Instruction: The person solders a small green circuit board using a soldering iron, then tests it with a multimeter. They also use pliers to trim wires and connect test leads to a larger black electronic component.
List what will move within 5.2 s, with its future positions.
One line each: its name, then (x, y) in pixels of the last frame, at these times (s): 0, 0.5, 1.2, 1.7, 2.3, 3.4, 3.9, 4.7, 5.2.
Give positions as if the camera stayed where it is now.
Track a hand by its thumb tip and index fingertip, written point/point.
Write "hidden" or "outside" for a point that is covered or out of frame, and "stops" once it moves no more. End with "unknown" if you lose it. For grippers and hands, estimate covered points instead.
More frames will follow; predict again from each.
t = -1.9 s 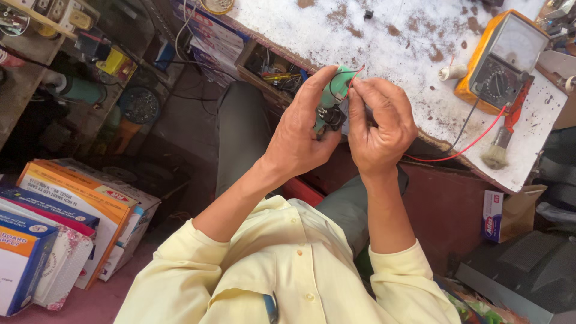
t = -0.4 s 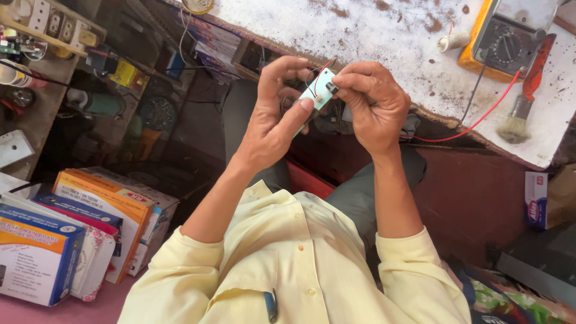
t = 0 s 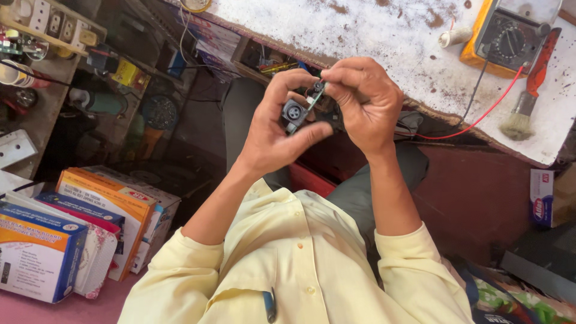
small green circuit board: (305, 106) (300, 108) (237, 108) (132, 128) (333, 114) (341, 114) stops
yellow soldering iron: hidden hidden hidden hidden (481, 138) (411, 151) (424, 129) (419, 122) (419, 119)
left hand: (326, 129)/(313, 85) (300, 107)/(304, 83) (231, 108)/(237, 86) (136, 127)/(125, 106) (333, 114)/(340, 95) (344, 112)/(348, 98) stops
right hand: (325, 84)/(329, 77) (320, 78)/(321, 72) (246, 60)/(244, 59) unknown

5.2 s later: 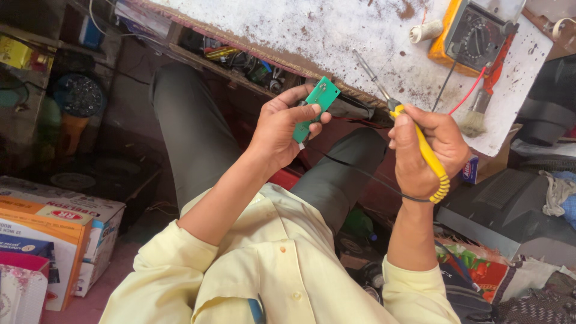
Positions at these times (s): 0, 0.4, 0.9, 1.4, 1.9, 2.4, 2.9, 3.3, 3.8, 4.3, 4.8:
yellow soldering iron: (400, 113) (389, 147) (384, 145) (384, 145) (385, 146) (386, 147) (407, 136) (404, 117) (401, 112) (404, 120) (388, 150)
right hand: (406, 119)/(410, 112) (399, 150)/(400, 142) (392, 148)/(395, 139) (391, 148)/(395, 139) (392, 149)/(395, 141) (395, 150)/(397, 144) (419, 138)/(414, 135) (410, 120)/(413, 115) (408, 116)/(410, 111) (415, 123)/(414, 120) (404, 146)/(397, 146)

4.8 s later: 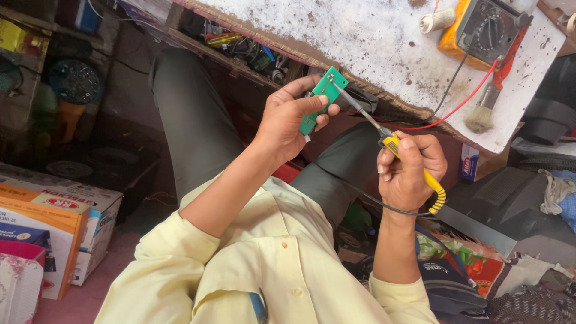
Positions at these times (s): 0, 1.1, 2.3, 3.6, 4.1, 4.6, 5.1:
yellow soldering iron: (393, 144) (393, 144) (420, 109) (420, 107) (422, 104) (415, 108) (413, 111)
right hand: (410, 141)/(403, 140) (406, 142)/(401, 142) (428, 111)/(429, 109) (429, 108)/(428, 106) (430, 105)/(430, 103) (424, 109)/(424, 105) (422, 111)/(421, 108)

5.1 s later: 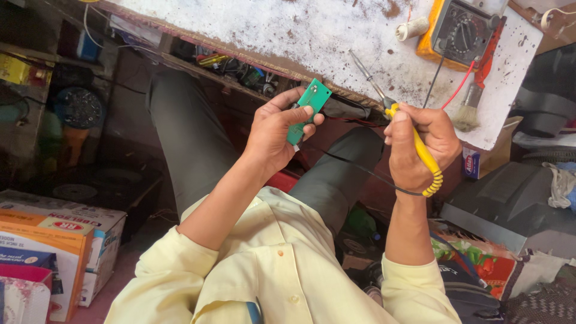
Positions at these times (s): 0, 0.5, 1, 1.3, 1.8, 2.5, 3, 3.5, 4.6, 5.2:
small green circuit board: (308, 110) (307, 109) (307, 110) (307, 110) (308, 109) (307, 109) (307, 109) (307, 109) (294, 116) (171, 147)
yellow soldering iron: (395, 112) (400, 119) (375, 143) (374, 144) (373, 145) (371, 145) (374, 143) (373, 145) (390, 136) (269, 96)
left hand: (310, 109)/(312, 90) (309, 109)/(311, 89) (308, 109)/(310, 91) (309, 109)/(310, 91) (310, 109)/(311, 90) (309, 109)/(311, 91) (309, 109)/(310, 90) (309, 109)/(310, 90) (295, 116)/(296, 91) (177, 155)/(157, 133)
right hand: (403, 112)/(402, 110) (410, 121)/(408, 119) (387, 141)/(386, 138) (386, 141)/(385, 140) (385, 143)/(384, 141) (381, 145)/(382, 141) (387, 144)/(387, 141) (384, 144)/(384, 141) (404, 140)/(406, 132) (277, 107)/(285, 95)

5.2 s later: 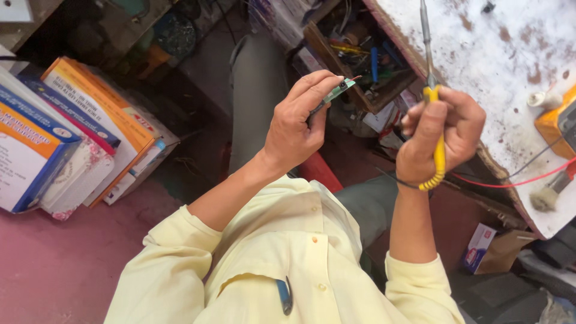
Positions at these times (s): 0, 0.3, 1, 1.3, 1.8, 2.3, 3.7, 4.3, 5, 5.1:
small green circuit board: (331, 95) (284, 83) (149, 59) (173, 55) (316, 102) (422, 104) (462, 100) (494, 90) (487, 107) (487, 107)
yellow soldering iron: (432, 95) (369, 16) outside outside stops
left hand: (322, 105)/(338, 78) (275, 97)/(282, 66) (160, 59)/(139, 29) (185, 59)/(168, 29) (323, 110)/(335, 78) (439, 105)/(444, 90) (419, 93)/(433, 72) (301, 80)/(301, 70) (266, 79)/(263, 68) (262, 78)/(258, 68)
right hand: (439, 106)/(443, 101) (362, 28)/(377, 13) outside outside (345, 87)/(336, 69) (440, 103)/(440, 79) (456, 120)/(455, 103) (492, 106)/(489, 94) unknown

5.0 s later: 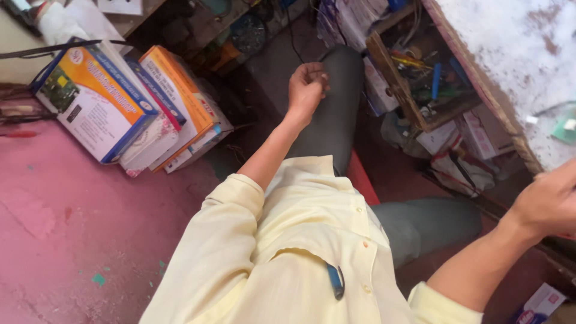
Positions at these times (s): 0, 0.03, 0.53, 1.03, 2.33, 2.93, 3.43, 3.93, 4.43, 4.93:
small green circuit board: (567, 126) (567, 126) (567, 126) (567, 126) (567, 126) (567, 126) (569, 130) (547, 137) (517, 146) (515, 155)
twisted black cable with plug: hidden hidden (294, 34) (293, 39) (327, 146) (466, 297) (534, 227) (494, 213) (515, 186) (516, 187)
left hand: (325, 75)/(323, 65) (320, 75)/(319, 65) (276, 10)/outside (279, 1)/outside (230, 11)/(234, 5) (255, 17)/(241, 13) (552, 156)/outside (552, 133)/(569, 125) (510, 143)/(528, 133) (510, 157)/(528, 144)

